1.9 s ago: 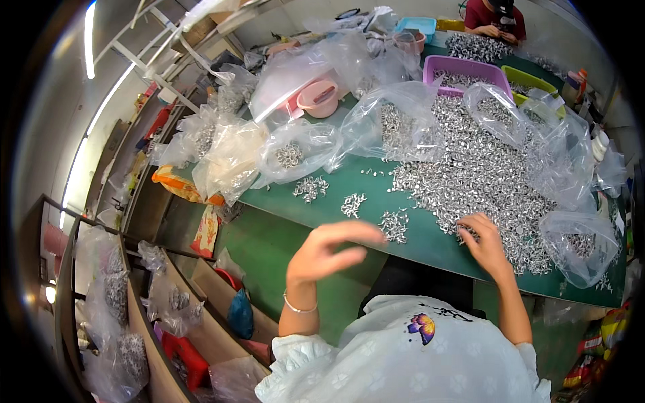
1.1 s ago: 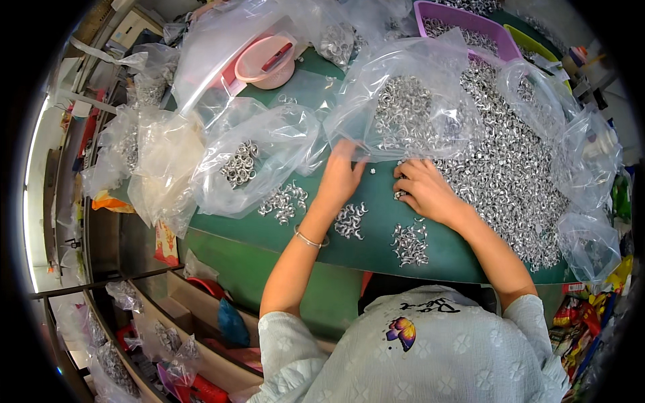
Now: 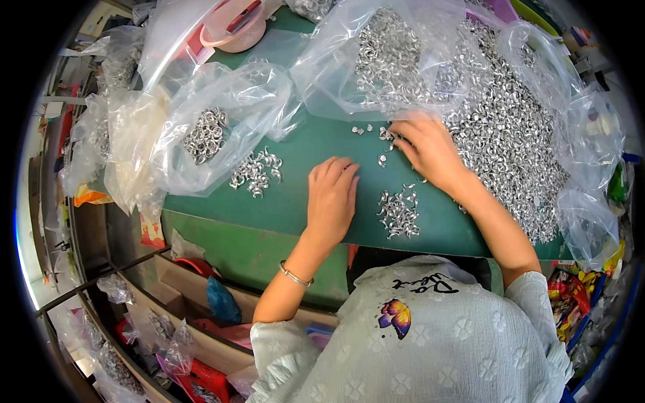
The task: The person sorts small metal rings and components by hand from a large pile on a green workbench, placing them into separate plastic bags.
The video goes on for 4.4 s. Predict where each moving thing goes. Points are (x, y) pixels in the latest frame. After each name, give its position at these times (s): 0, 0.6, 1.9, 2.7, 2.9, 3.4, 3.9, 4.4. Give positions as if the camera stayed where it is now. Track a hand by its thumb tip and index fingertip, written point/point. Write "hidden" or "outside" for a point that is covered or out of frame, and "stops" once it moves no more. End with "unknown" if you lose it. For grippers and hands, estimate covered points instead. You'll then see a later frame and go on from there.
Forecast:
bunch of small silver metal pieces: (387, 134) (391, 136) (383, 141) (436, 160) (440, 158) (445, 151) (419, 126) (411, 134)
left hand: (356, 181)/(356, 166) (338, 166)/(333, 151) (282, 168)/(280, 159) (407, 179)/(413, 168) (398, 179)/(404, 169) (402, 162)/(401, 124) (386, 117)/(387, 90) (359, 151)/(359, 123)
right hand: (398, 145)/(394, 130) (399, 152)/(396, 147) (413, 148)/(406, 129) (435, 184)/(433, 171) (427, 187)/(426, 175) (421, 177)/(425, 136) (395, 128)/(402, 102) (405, 127)/(405, 105)

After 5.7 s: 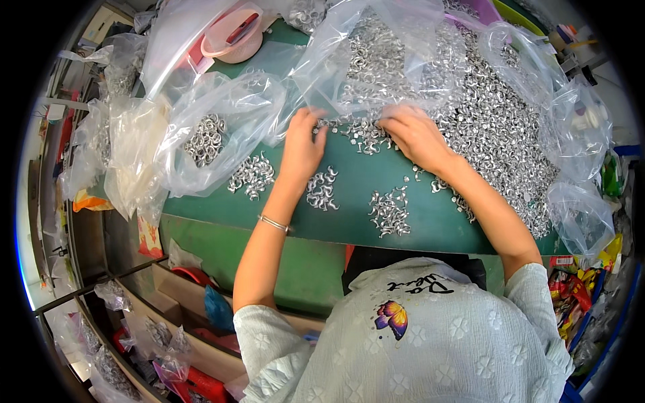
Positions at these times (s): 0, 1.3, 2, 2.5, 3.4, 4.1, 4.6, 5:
bunch of small silver metal pieces: (363, 134) (364, 135) (354, 132) hidden hidden (349, 114) hidden hidden
left hand: (329, 128)/(326, 111) (317, 133)/(314, 130) (309, 132)/(308, 120) (309, 137)/(307, 124) (320, 146)/(315, 138) (320, 144)/(317, 132) (319, 159)/(319, 147) (318, 152)/(315, 141)
right hand: (386, 136)/(378, 128) (362, 119)/(358, 114) (350, 129)/(348, 124) (339, 122)/(335, 116) (354, 158)/(346, 149) (359, 109)/(358, 98) (364, 163)/(361, 155) (358, 172)/(360, 164)

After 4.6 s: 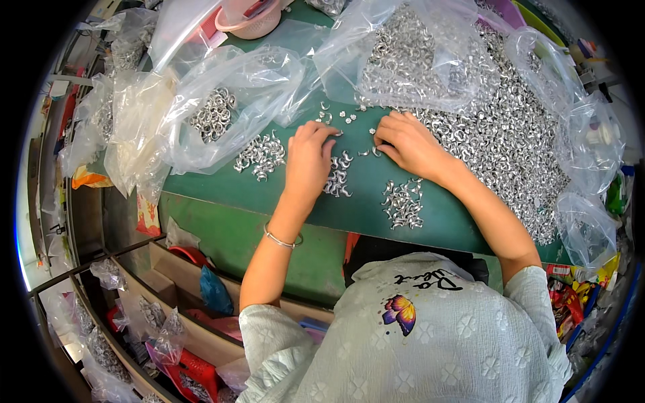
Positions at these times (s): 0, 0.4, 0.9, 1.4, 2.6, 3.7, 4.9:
left hand: (333, 144)/(334, 131) (332, 136)/(330, 124) (322, 149)/(326, 137) (332, 154)/(335, 144) (296, 154)/(294, 144) (328, 142)/(323, 138) (332, 137)/(334, 123)
right hand: (380, 151)/(377, 143) (372, 160)/(376, 152) (369, 157)/(367, 151) (357, 162)/(354, 154) (344, 133)/(335, 119) (351, 135)/(345, 123) (355, 123)/(352, 120)

